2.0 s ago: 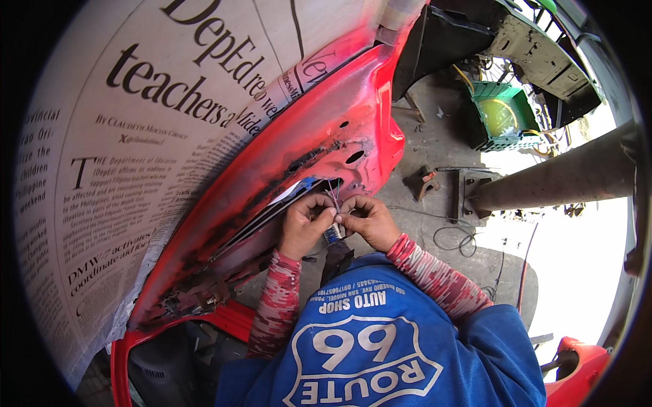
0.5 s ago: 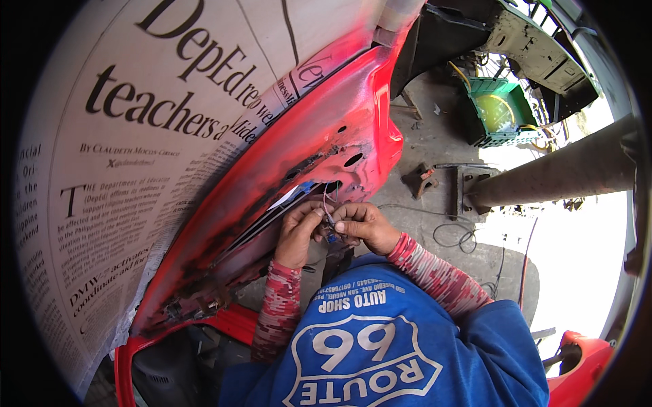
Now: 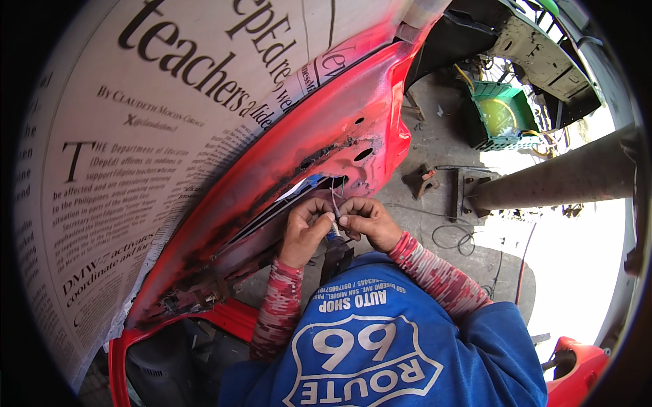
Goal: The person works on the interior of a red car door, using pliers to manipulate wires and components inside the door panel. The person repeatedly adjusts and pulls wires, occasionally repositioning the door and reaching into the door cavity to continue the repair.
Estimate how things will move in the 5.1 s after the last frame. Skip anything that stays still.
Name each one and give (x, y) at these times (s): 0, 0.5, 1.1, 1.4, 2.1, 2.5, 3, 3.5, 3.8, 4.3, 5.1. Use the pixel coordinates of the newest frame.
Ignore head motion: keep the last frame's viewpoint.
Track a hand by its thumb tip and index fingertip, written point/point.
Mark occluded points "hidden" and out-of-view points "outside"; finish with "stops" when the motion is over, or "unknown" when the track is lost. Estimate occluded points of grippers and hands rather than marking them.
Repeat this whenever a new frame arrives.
left hand: (333, 214)/(334, 216) (334, 211)/(337, 216) (337, 206)/(341, 208) (331, 197)/(338, 206) (340, 202)/(341, 205) (336, 204)/(334, 204) (326, 223)/(329, 211) (335, 228)/(333, 218) (337, 228)/(336, 224) (326, 234)/(327, 228) (341, 227)/(338, 229)

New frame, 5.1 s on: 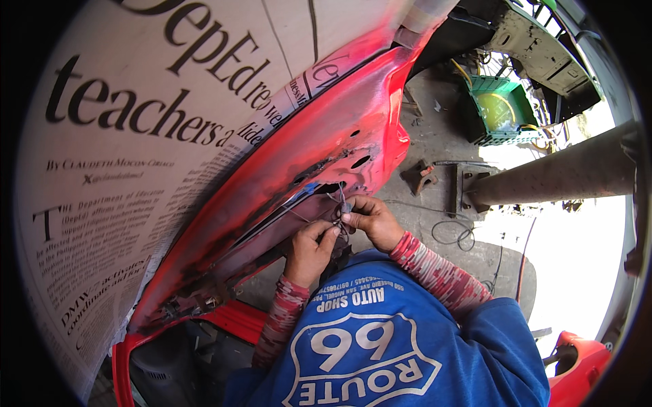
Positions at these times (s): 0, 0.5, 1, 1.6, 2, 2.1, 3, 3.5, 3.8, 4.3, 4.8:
thin wire harness with connectors: (341, 220) (339, 218) (335, 223) (336, 225) (336, 225) (336, 225) (336, 227) (340, 226) (335, 227) (333, 229) (311, 201)
left hand: (337, 229)/(334, 231) (342, 222)/(331, 222) (328, 212)/(330, 216) (329, 213)/(330, 217) (332, 222)/(336, 227) (331, 223)/(336, 228) (338, 228)/(331, 221) (337, 230)/(337, 226) (331, 226)/(337, 225) (328, 220)/(336, 221) (303, 185)/(304, 192)
right hand: (343, 217)/(339, 214) (341, 222)/(338, 214) (341, 224)/(340, 221) (340, 226)/(338, 225) (340, 227)/(330, 213) (340, 228)/(332, 216) (341, 227)/(341, 227) (343, 216)/(346, 220) (337, 220)/(341, 221) (338, 222)/(338, 221) (311, 185)/(311, 183)

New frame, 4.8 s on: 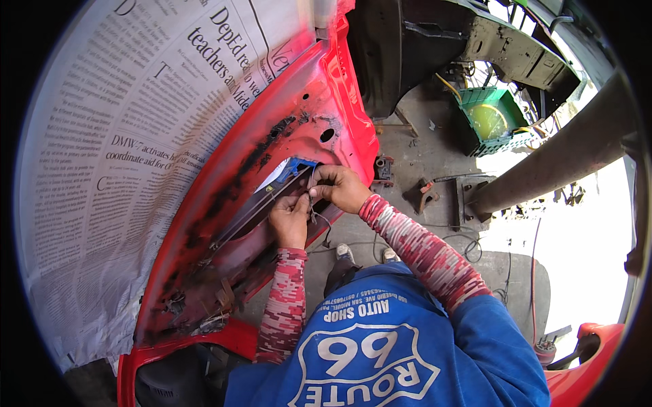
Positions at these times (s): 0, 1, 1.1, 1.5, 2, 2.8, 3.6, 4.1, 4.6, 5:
thin wire harness with connectors: (314, 209) (312, 199) (310, 200) (319, 198) (316, 199) (316, 203) (325, 200) (327, 201) (318, 205) (321, 206)
left hand: (306, 195)/(308, 202) (311, 196)/(320, 195) (308, 196)/(318, 196) (316, 195)/(317, 201) (321, 207)/(314, 202) (316, 206)/(317, 199) (318, 197)/(318, 196) (322, 193)/(323, 189) (320, 192)/(328, 191) (322, 195)/(326, 200)
right hand: (312, 193)/(312, 191) (312, 187)/(314, 182) (312, 187)/(314, 184) (321, 189)/(324, 185) (315, 201)/(326, 204) (307, 211)/(320, 211) (324, 204)/(335, 203) (324, 204)/(323, 210) (321, 208)/(317, 205) (325, 208)/(327, 206)

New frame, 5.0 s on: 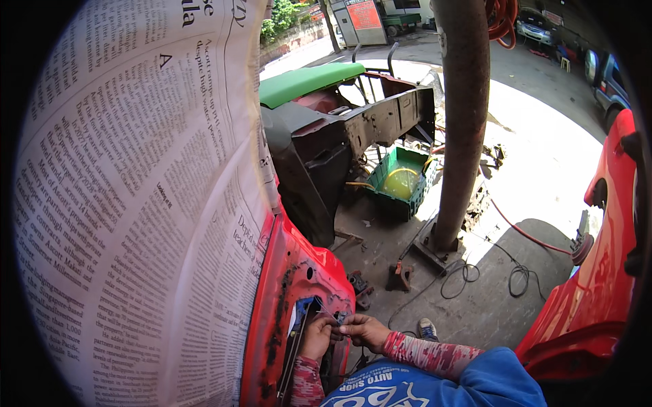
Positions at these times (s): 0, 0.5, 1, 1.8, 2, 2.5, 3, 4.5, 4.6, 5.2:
left hand: (333, 323)/(338, 325) (326, 317)/(337, 325) (335, 324)/(337, 325) (338, 326)/(341, 321) (338, 326)/(341, 322) (335, 326)/(338, 323) (340, 327)/(342, 324) (335, 326)/(338, 328) (335, 326)/(338, 328) (344, 331)/(345, 331)
right hand: (342, 328)/(343, 327) (350, 332)/(342, 323) (349, 321)/(351, 320) (350, 323)/(347, 324) (351, 322)/(348, 323) (352, 322)/(348, 325) (342, 321)/(344, 322) (343, 319)/(344, 324) (343, 318)/(344, 323) (349, 310)/(347, 313)

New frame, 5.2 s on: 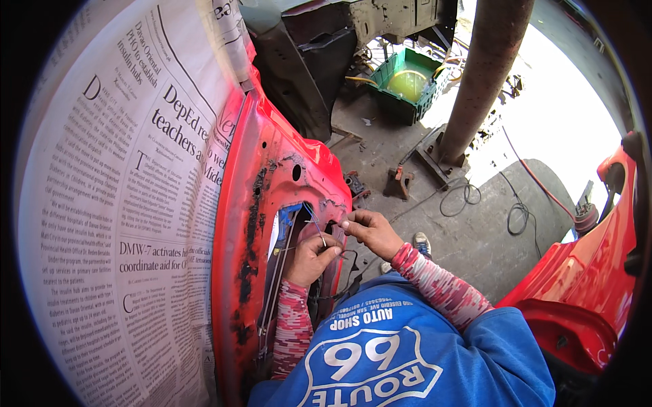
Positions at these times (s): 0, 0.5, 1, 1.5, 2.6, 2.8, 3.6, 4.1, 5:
thin wire harness with connectors: (342, 242) (344, 248) (358, 248) (369, 245) (362, 320) (367, 334) (371, 304) (347, 285) (344, 297)
left hand: (338, 248)/(340, 248) (335, 243)/(340, 239) (332, 242)/(337, 227) (335, 264)/(343, 259) (351, 320)/(356, 312) (351, 332)/(355, 325) (386, 310)/(387, 307) (348, 326)/(332, 327) (342, 306)/(333, 307)
right hand: (346, 222)/(343, 226) (347, 244)/(340, 238) (359, 237)/(355, 239) (374, 227)/(371, 229) (401, 281)/(393, 286) (342, 249)/(339, 244) (333, 269)/(337, 262) (343, 272)/(336, 268) (344, 285)/(349, 285)

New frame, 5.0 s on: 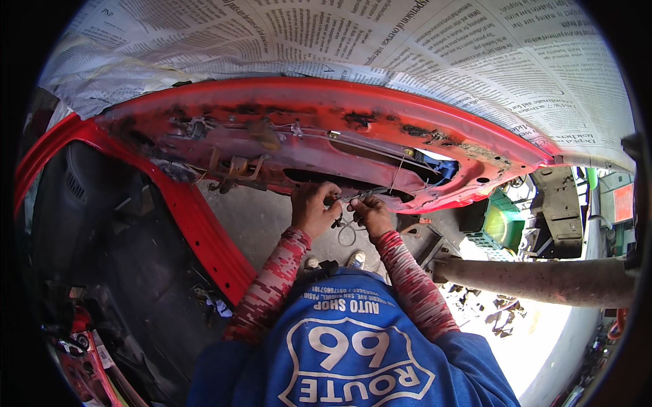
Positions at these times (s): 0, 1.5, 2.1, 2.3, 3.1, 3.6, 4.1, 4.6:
thin wire harness with connectors: (344, 203) (350, 209) (351, 205) (350, 205) (352, 204) (365, 206) (366, 195) (352, 188)
left hand: (338, 204)/(335, 196) (348, 197)/(345, 203) (345, 208)/(342, 206) (343, 205)/(339, 205) (342, 201)/(342, 205) (357, 206)/(359, 204) (360, 190)/(358, 186) (334, 204)/(332, 192)
right hand: (354, 200)/(353, 205) (364, 214)/(358, 212) (357, 205)/(354, 213) (356, 205)/(352, 211) (375, 198)/(366, 208) (375, 205)/(369, 205) (376, 186)/(373, 193) (382, 168)/(378, 173)

